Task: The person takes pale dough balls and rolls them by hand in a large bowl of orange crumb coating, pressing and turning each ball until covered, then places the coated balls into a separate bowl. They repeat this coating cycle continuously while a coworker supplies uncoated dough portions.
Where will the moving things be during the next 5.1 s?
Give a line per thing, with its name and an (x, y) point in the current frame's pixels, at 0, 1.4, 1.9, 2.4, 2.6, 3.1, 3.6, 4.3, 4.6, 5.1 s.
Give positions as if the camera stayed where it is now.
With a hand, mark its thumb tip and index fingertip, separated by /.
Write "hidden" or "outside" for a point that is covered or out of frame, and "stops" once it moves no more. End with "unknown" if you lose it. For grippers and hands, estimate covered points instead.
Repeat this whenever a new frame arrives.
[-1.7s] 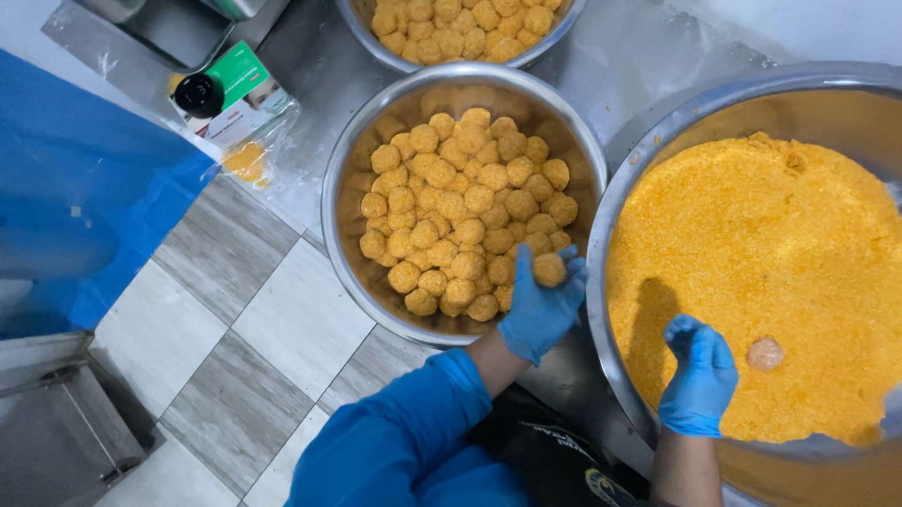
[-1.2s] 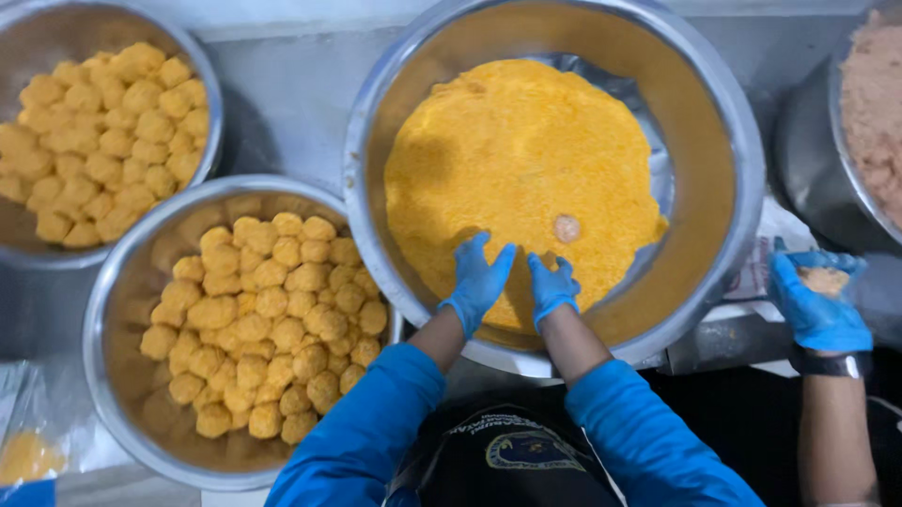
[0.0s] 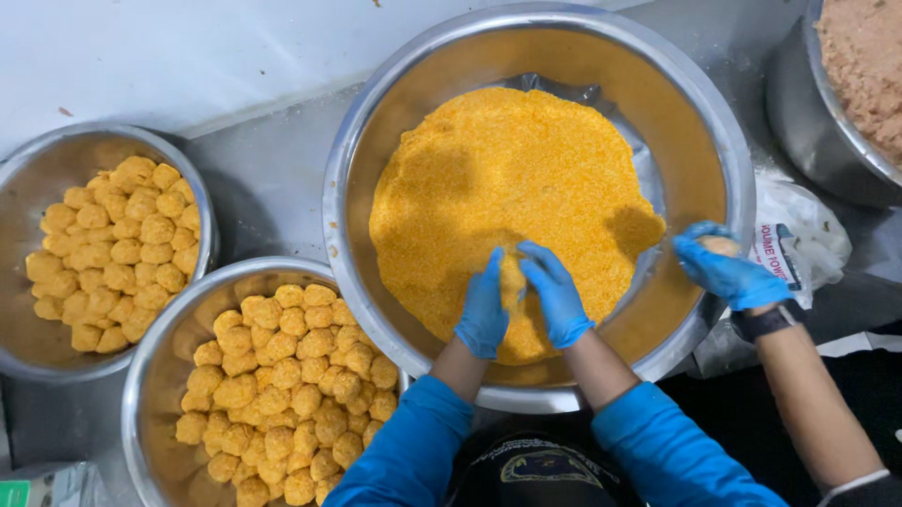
dough ball: (512, 275) (493, 326) (516, 311) (520, 321) (512, 326) (520, 327) (502, 349) hidden hidden hidden
left hand: (497, 255)/(515, 249) (468, 305)/(481, 295) (491, 293)/(516, 288) (509, 307)/(513, 283) (488, 300)/(505, 282) (495, 298)/(522, 295) (489, 303)/(515, 295) (336, 421)/(368, 382) (514, 317)/(493, 302) (553, 279)/(543, 266)
right hand: (527, 266)/(520, 249) (524, 285)/(500, 290) (549, 287)/(528, 282) (546, 298)/(525, 292) (524, 300)/(507, 301) (554, 297)/(539, 290) (531, 333)/(520, 318) (519, 322)/(515, 319) (535, 306)/(546, 298) (592, 268)/(563, 265)

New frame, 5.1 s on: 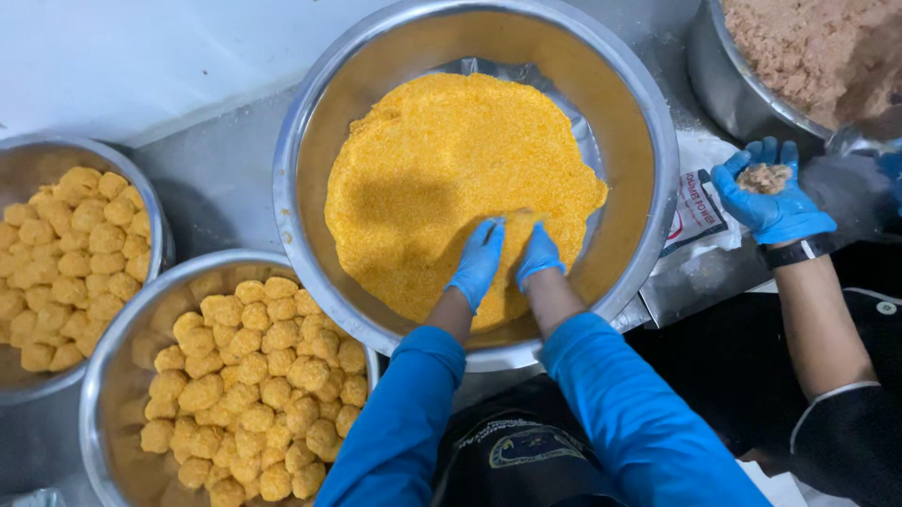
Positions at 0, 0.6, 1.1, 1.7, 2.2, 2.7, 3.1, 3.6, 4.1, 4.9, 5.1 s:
dough ball: (519, 230) (458, 218) (470, 238) (487, 265) (477, 272) (468, 266) (471, 267) (474, 248) (472, 255) (287, 356) hidden
left hand: (502, 219)/(493, 212) (446, 219)/(474, 213) (446, 238)/(472, 229) (451, 254)/(465, 237) (452, 254)/(473, 247) (442, 246)/(470, 245) (437, 245)/(462, 236) (440, 244)/(465, 235) (436, 251)/(449, 249) (255, 358)/(271, 347) (363, 287)/(366, 278)
right hand: (537, 206)/(512, 210) (454, 220)/(467, 201) (477, 227)/(473, 227) (499, 234)/(478, 248) (486, 242)/(473, 253) (488, 236)/(474, 246) (482, 233)/(467, 241) (494, 231)/(478, 229) (436, 277)/(441, 275) (460, 280)/(460, 275) (456, 271)/(474, 244)

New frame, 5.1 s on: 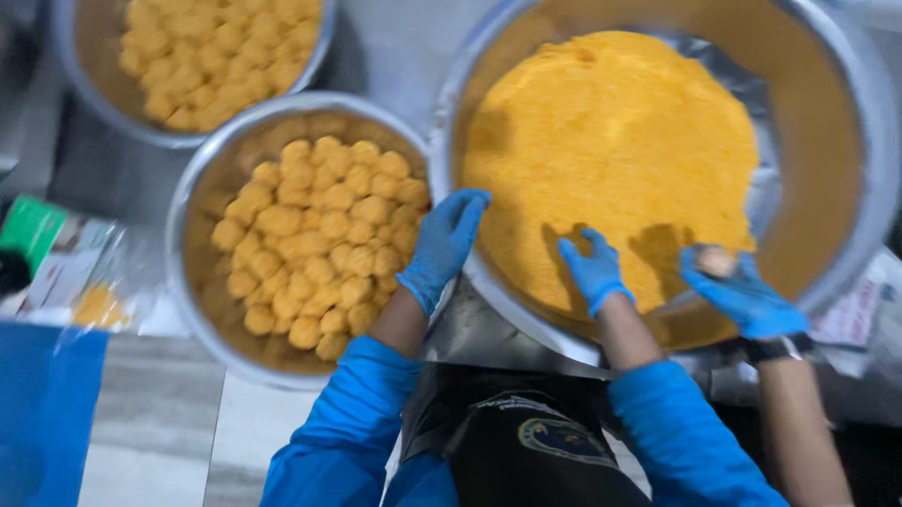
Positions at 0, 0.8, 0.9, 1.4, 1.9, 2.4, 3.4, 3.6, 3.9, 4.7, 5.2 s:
dough ball: hidden (684, 125) (670, 124) (595, 184) (592, 255) (576, 264) (583, 257) (584, 255) (586, 253) (570, 259) (571, 262)
left hand: (476, 209)/(480, 201) (575, 179)/(556, 165) (564, 178)/(539, 175) (573, 196)/(590, 191) (578, 222)/(608, 232) (560, 224)/(590, 228) (596, 250)/(594, 220) (547, 216)/(577, 215) (578, 222)/(587, 207) (566, 211)/(587, 228) (558, 215)/(578, 216)
right hand: (554, 243)/(583, 228) (656, 126)/(676, 120) (638, 125)/(671, 112) (584, 185)/(593, 181) (652, 254)/(612, 235) (613, 263)/(599, 242) (614, 242)/(578, 232) (576, 228)/(569, 224) (612, 235)/(586, 226) (606, 238)/(584, 225) (610, 245)/(577, 233)

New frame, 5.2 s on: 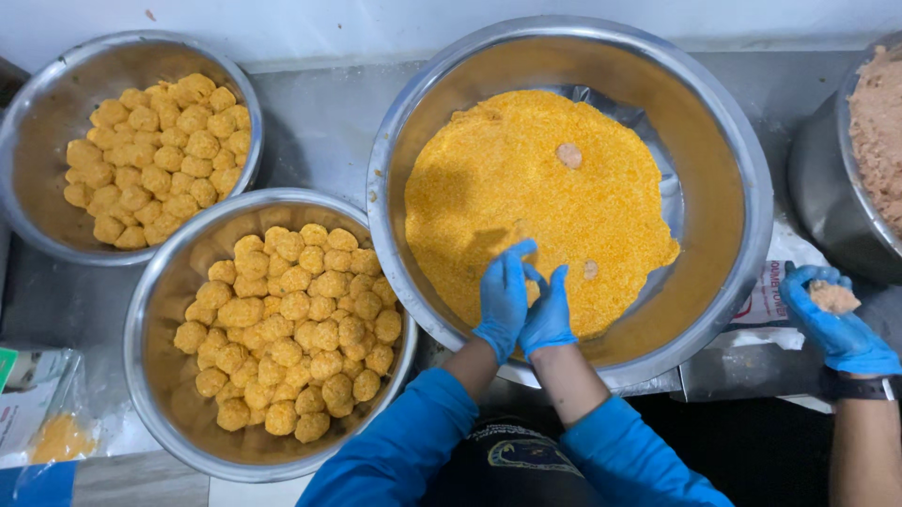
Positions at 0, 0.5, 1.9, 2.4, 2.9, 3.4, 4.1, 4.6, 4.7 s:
dough ball: (520, 228) (520, 228) (520, 228) (523, 236) (539, 250) (556, 266) (550, 261) (546, 257) hidden
left hand: (508, 253)/(527, 250) (518, 255)/(546, 259) (446, 291)/(448, 281) (495, 219)/(488, 216) (475, 236)/(497, 245) (531, 244)/(545, 239) (515, 249)/(540, 246) (548, 247)/(553, 246) (536, 241)/(557, 246)
right hand: (561, 269)/(531, 264) (532, 289)/(519, 280) (520, 276)/(532, 271) (542, 212)/(531, 215) (486, 254)/(496, 227) (573, 248)/(550, 247) (555, 249)/(536, 257) (570, 241)/(550, 247) (557, 250)/(553, 247)

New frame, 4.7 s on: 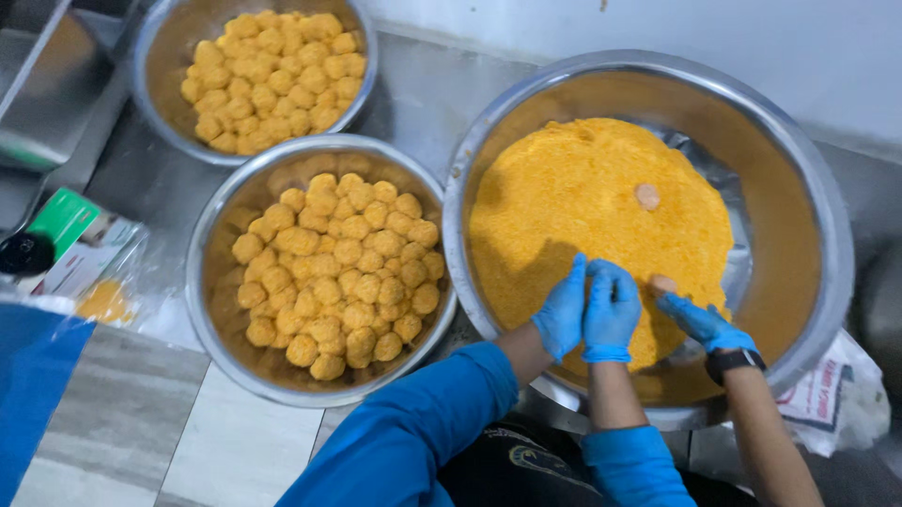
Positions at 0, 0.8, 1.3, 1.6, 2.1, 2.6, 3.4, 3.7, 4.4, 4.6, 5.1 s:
dough ball: hidden hidden hidden (528, 259) (515, 259) (547, 262) (560, 280) (566, 287) (534, 280) (524, 278) hidden
left hand: (590, 258)/(607, 269) (592, 241)/(596, 248) (567, 239)/(585, 246) (516, 230)/(540, 242) (491, 220)/(527, 234) (539, 235)/(565, 249) (552, 245)/(566, 256) (562, 247)/(575, 254) (548, 244)/(565, 245) (503, 245)/(527, 251) (445, 257)/(491, 254)
right hand: (606, 274)/(601, 271) (614, 237)/(593, 230) (582, 237)/(573, 235) (553, 271)/(566, 258) (561, 259)/(548, 252) (574, 248)/(570, 245) (571, 257)/(555, 252) (601, 276)/(573, 262) (571, 263)/(556, 266) (573, 269)/(558, 261) (542, 286)/(536, 287)

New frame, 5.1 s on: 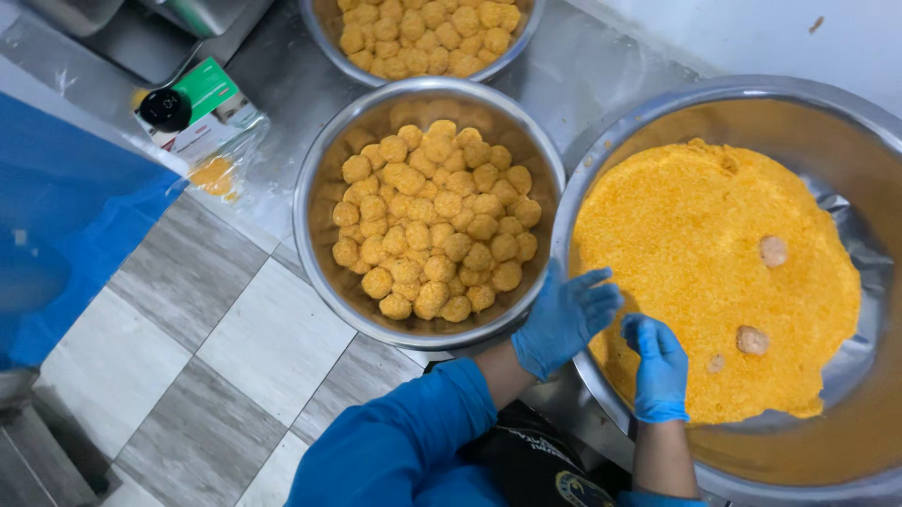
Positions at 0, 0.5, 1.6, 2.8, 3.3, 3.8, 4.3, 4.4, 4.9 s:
dough ball: (716, 363) hidden (652, 330) hidden (668, 344) (668, 332) (658, 336) (660, 338) (672, 347)
left hand: (554, 262)/(607, 276) (657, 323)/(638, 283) (666, 292)/(684, 312) (660, 307)/(675, 316) (692, 318)/(698, 314) (680, 289)/(695, 291) (677, 295)/(693, 305) (677, 295)/(696, 321) (683, 299)/(697, 324)
right hand: (644, 326)/(633, 323) (729, 347)/(767, 354) (708, 318)/(691, 315) (673, 313)/(672, 313) (704, 336)/(675, 311) (709, 319)/(684, 317) (714, 325)/(682, 317) (714, 330)/(697, 320) (728, 345)/(705, 325)

